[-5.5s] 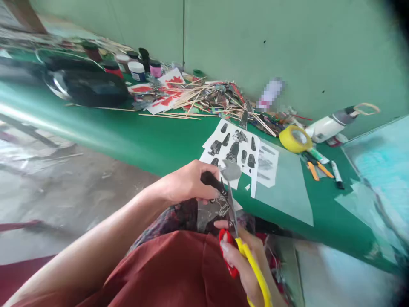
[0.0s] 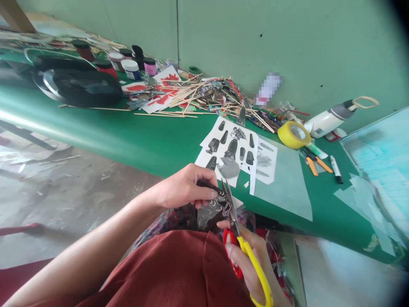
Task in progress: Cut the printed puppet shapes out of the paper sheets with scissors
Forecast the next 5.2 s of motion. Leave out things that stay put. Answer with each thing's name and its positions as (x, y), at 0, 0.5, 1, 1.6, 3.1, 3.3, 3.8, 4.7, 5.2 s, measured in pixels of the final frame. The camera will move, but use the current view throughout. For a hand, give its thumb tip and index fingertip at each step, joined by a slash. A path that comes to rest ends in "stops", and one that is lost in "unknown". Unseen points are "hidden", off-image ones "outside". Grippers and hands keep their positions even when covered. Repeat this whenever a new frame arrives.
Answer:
scissors with red and yellow handles: (237, 235) (238, 234) (255, 218) (256, 211) (275, 178) (273, 167) (268, 165) (276, 163) (276, 163)
small black puppet cutout: (217, 197) (213, 187) (214, 191) (229, 189) (224, 177) (224, 172) (229, 163) (230, 161) (230, 160)
left hand: (220, 197)/(215, 198) (216, 187)/(212, 188) (216, 192)/(216, 192) (228, 181)/(231, 190) (223, 174)/(231, 177) (224, 169)/(231, 171) (229, 161)/(234, 163) (229, 158)/(236, 161) (232, 157)/(237, 160)
right hand: (226, 246)/(216, 229) (230, 247)/(218, 231) (242, 214)/(237, 200) (232, 205)/(240, 187) (270, 182)/(273, 174) (270, 173)/(272, 165) (270, 170)/(274, 164) (239, 225)/(242, 230) (241, 266)/(242, 268)

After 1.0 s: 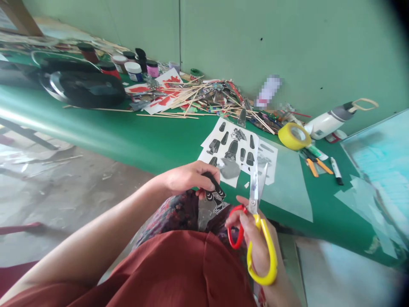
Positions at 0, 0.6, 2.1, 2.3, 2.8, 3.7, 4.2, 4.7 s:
scissors with red and yellow handles: (254, 217) (253, 207) (274, 178) (272, 168) stops
small black puppet cutout: (215, 190) (229, 189) (225, 177) (224, 172) (230, 164) (230, 161) stops
left hand: (217, 191)/(217, 191) (229, 181)/(231, 190) (223, 174)/(232, 177) (224, 169)/(232, 171) (229, 161)/(235, 164) (230, 158)/(236, 161) (232, 157)/(237, 160) (234, 156)/(237, 160)
right hand: (242, 214)/(237, 200) (233, 205)/(240, 188) (270, 183)/(273, 175) (270, 174)/(272, 166) (270, 171)/(274, 165) (239, 226)/(243, 231) (241, 267)/(242, 269) (236, 270)/(233, 274)

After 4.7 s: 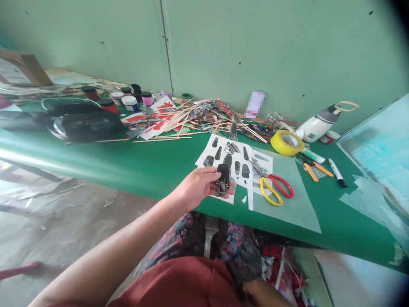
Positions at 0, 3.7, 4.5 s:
small black puppet cutout: (223, 179) hidden (194, 146)
left hand: (224, 175)/(228, 178) (198, 151)/(201, 148) (197, 193)/(199, 185)
right hand: (248, 301)/(245, 306) (268, 232)/(265, 241) (277, 196)/(270, 179)

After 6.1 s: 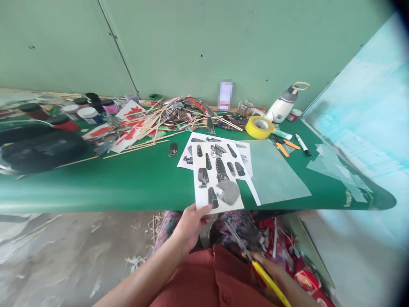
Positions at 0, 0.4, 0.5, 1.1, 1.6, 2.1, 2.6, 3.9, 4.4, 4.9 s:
scissors with red and yellow handles: hidden (250, 254) (244, 251) (242, 245) (243, 247) (241, 248) (238, 248) (237, 249) (237, 248) (234, 243)
cream sheet printed with black puppet shapes: (217, 176) (220, 178) (220, 180) (221, 184) (223, 184) (221, 185) (219, 186) stops
left hand: (214, 205)/(213, 204) (219, 209)/(219, 204) (220, 211)/(220, 205) (224, 215)/(224, 207) (225, 217)/(225, 209) (223, 217)/(225, 209) (221, 217)/(222, 211) (220, 221)/(223, 212) stops

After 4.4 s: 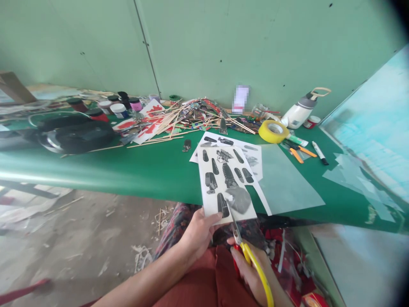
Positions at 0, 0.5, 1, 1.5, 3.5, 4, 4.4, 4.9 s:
scissors with red and yellow handles: (241, 242) (239, 237) (237, 234) (236, 233) (237, 232) (238, 234) (252, 198) (265, 166)
left hand: (226, 212)/(228, 204) (226, 214)/(228, 207) (226, 214)/(228, 209) (225, 213)/(227, 209) (222, 214)/(226, 212) (212, 198)/(220, 199) (215, 199)/(216, 196) (215, 198)/(219, 195)
right hand: (233, 247)/(227, 243) (232, 242)/(227, 239) (230, 239)/(224, 234) (231, 238)/(226, 235) (231, 243)/(227, 235) (232, 243)/(228, 235) unknown

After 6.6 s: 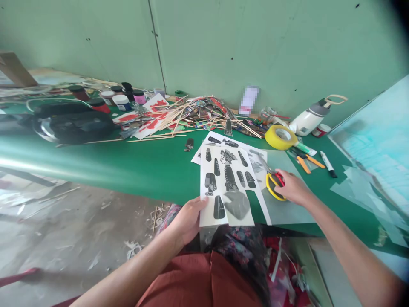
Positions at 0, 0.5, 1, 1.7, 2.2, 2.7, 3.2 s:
scissors with red and yellow handles: (270, 174) (256, 198) (236, 204) (231, 196) (225, 199) (224, 192) (222, 193)
cream sheet printed with black puppet shapes: (226, 183) (223, 179) (214, 177) (212, 177) (209, 175) (211, 172) (212, 173)
left hand: (211, 199)/(218, 200) (207, 192)/(214, 191) (191, 191)/(201, 188) (203, 197)/(204, 189) (195, 195)/(196, 183) (195, 191)/(196, 180) (194, 191)/(195, 179)
right hand: (277, 186)/(275, 171) (257, 211)/(250, 205) (235, 204)/(239, 223) (234, 195)/(234, 217) (229, 194)/(228, 217) (229, 189)/(223, 211) (230, 190)/(220, 213)

